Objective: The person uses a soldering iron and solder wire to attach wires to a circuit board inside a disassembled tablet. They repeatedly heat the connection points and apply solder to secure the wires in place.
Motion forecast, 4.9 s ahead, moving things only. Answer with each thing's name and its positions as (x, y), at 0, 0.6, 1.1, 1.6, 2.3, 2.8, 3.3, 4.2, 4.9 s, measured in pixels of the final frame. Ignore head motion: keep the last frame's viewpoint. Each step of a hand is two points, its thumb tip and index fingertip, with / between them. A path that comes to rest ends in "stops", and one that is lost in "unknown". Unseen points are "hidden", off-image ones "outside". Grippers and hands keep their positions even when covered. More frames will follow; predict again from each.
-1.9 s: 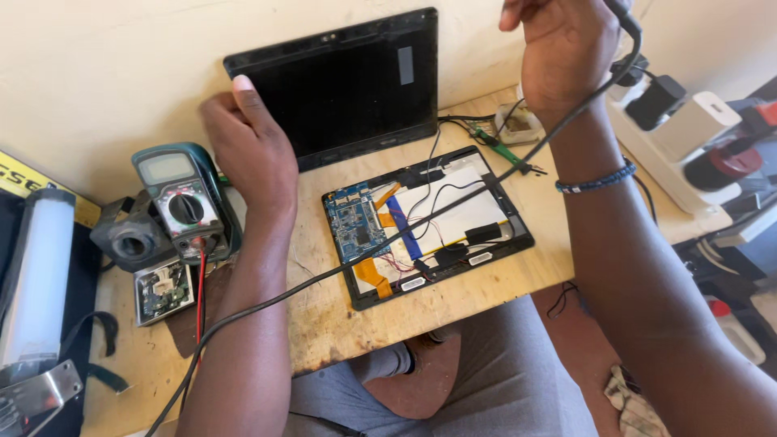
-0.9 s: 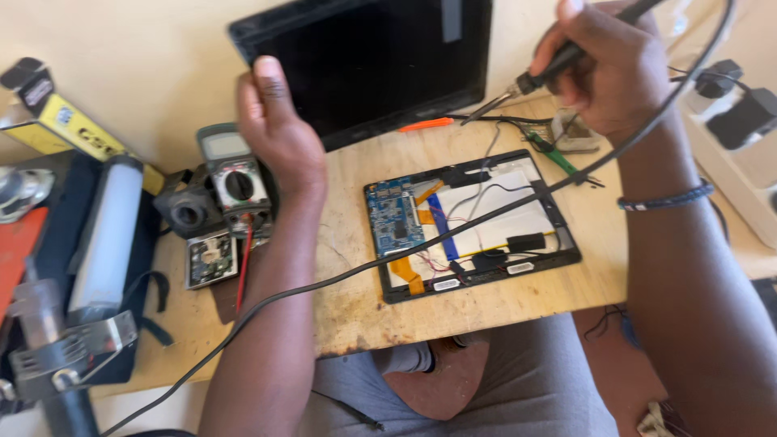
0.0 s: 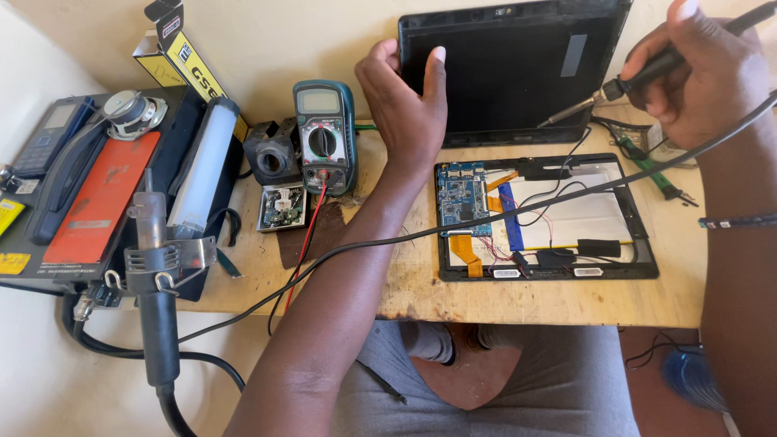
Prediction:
black soldering iron: (649, 73) (631, 82) (625, 85) (635, 100) (645, 97) (677, 81) (679, 53) (706, 17) (732, 5)
green precision screwdriver: (642, 161) (642, 161) (642, 161) (642, 161) (642, 161) (642, 161) (642, 161) hidden (631, 108)
left hand: (441, 54)/(397, 40) (481, 77)/(475, 65) (496, 91)/(490, 85) (423, 79)/(452, 99) (418, 82)/(448, 99) (500, 137)/(499, 138) (522, 143)/(523, 139) (657, 174)/(677, 169) (635, 118)/(656, 96)
right hand: (693, 4)/(645, 83) (672, 14)/(625, 89) (662, 23)/(618, 93) (686, 49)/(629, 92) (690, 57)/(638, 94) (731, 31)/(672, 79) (729, 3)/(693, 52) outside/(696, 24) outside/(734, 31)

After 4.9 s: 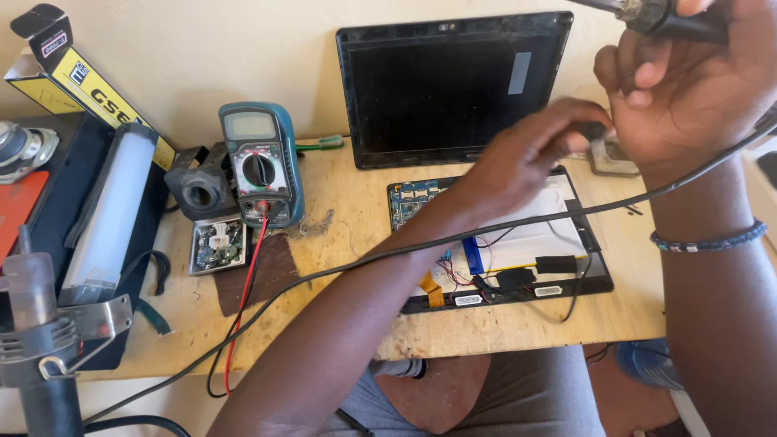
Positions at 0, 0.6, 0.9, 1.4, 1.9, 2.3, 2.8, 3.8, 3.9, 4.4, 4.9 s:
black soldering iron: (686, 24) (612, 60) (588, 82) (548, 93) (541, 105) (536, 108) (531, 112) (518, 118) stops
green precision screwdriver: (590, 131) (408, 119) (389, 118) (393, 130) (402, 137) (412, 140) stops
left hand: (595, 142)/(616, 119) (405, 119)/(413, 95) (380, 101)/(391, 101) (402, 141)/(406, 126) (410, 146)/(412, 133) (423, 151)/(421, 135) stops
right hand: (747, 3)/(690, 52) (622, 46)/(616, 69) (561, 81)/(562, 73) (523, 94)/(523, 106) (510, 107)/(513, 115) (507, 110)/(512, 116) (501, 115)/(506, 122) (482, 133)/(486, 137) (483, 131)/(488, 134) (486, 128)/(490, 130) (482, 135)/(484, 138)

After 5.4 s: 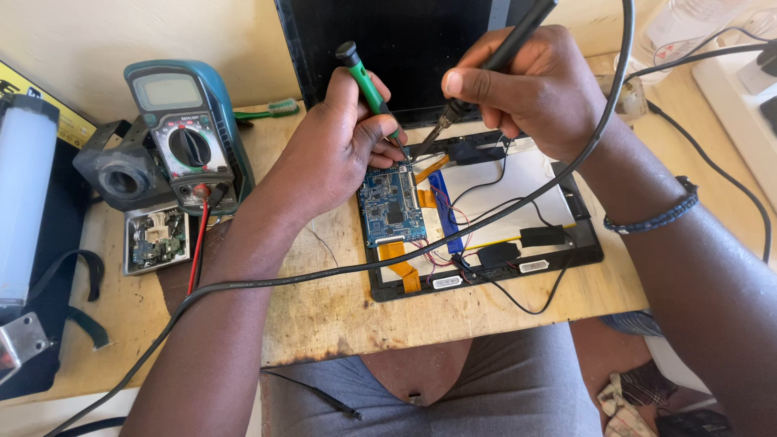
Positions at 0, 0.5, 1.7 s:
right hand: (452, 81)/(457, 91) (450, 79)/(457, 91) (439, 91)/(451, 100)

